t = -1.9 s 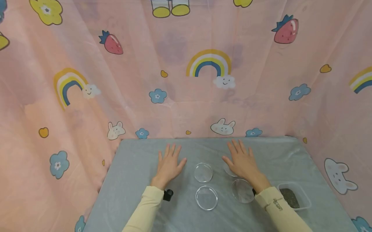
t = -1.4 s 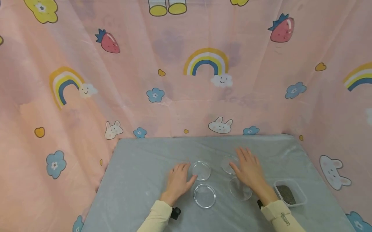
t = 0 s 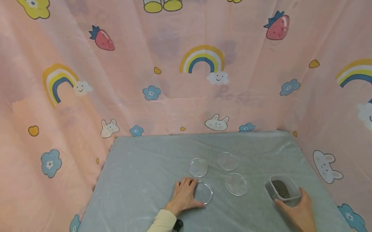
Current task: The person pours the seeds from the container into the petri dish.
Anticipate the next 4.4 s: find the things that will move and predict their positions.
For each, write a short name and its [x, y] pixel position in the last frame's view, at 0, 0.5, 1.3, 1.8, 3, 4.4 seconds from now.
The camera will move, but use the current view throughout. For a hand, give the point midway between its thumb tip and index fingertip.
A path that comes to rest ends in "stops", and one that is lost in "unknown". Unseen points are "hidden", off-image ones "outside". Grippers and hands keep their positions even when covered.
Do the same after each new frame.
clear plastic seed container: [283, 189] [283, 189] [283, 188] [268, 184] [224, 182] [213, 182]
right hand: [294, 192] [291, 191] [292, 190] [275, 185] [232, 181] [220, 183]

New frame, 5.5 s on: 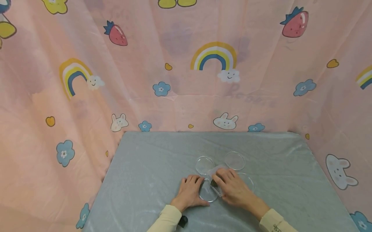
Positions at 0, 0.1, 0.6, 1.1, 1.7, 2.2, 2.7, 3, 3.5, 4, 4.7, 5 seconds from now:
clear plastic seed container: [218, 180] [218, 181] [218, 179] [218, 179] [219, 179] [224, 179] [260, 178] [281, 183] [284, 189] stops
right hand: [223, 182] [223, 183] [222, 182] [223, 181] [225, 181] [232, 179] [268, 177] [289, 183] [293, 189] [269, 178] [256, 181] [252, 186]

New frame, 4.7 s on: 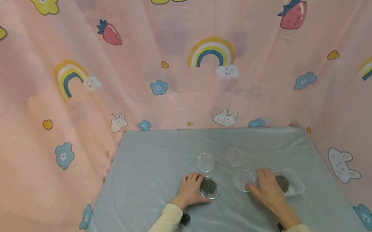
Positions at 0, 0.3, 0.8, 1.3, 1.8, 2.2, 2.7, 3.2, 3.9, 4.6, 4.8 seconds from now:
clear petri dish lid: [245, 180] [245, 180] [244, 180] [245, 178] [245, 178] [243, 178] [240, 176] [234, 175] [232, 174] [232, 174] [227, 181]
right hand: [257, 178] [253, 183] [250, 180] [251, 178] [252, 177] [252, 179] [250, 177] [244, 173] [242, 172] [243, 178] [239, 183]

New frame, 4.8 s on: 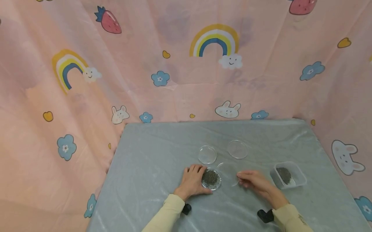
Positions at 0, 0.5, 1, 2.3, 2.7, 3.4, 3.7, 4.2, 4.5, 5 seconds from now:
clear petri dish lid: [228, 174] [221, 178] [221, 179] [216, 177] [212, 179] stops
right hand: [241, 176] [234, 180] [229, 179] [225, 177] [220, 178] [218, 179] [218, 180] [218, 179] [218, 180] [235, 162]

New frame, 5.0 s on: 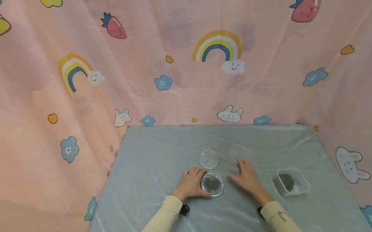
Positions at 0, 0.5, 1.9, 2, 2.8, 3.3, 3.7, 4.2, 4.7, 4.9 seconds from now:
clear plastic seed container: [292, 182] [292, 182] [292, 183] [292, 183] [270, 167] [249, 158] [237, 154] [227, 153] [222, 151] [220, 151]
left hand: [214, 181] [210, 166] [212, 159] stops
right hand: [237, 167] [256, 163] [299, 188] [299, 187] [278, 171] [258, 160] [246, 157] [236, 155] [230, 152] [229, 152]

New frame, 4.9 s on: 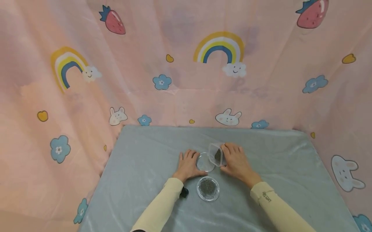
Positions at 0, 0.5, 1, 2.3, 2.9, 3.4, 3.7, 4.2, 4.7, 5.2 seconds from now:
clear plastic seed container: [218, 155] [217, 155] [217, 154] [217, 153] [230, 159] [253, 166] [267, 173] [278, 179] stops
right hand: [226, 155] [224, 155] [224, 154] [224, 153] [239, 160] [261, 169] [275, 175] [283, 181] [295, 183] [281, 161]

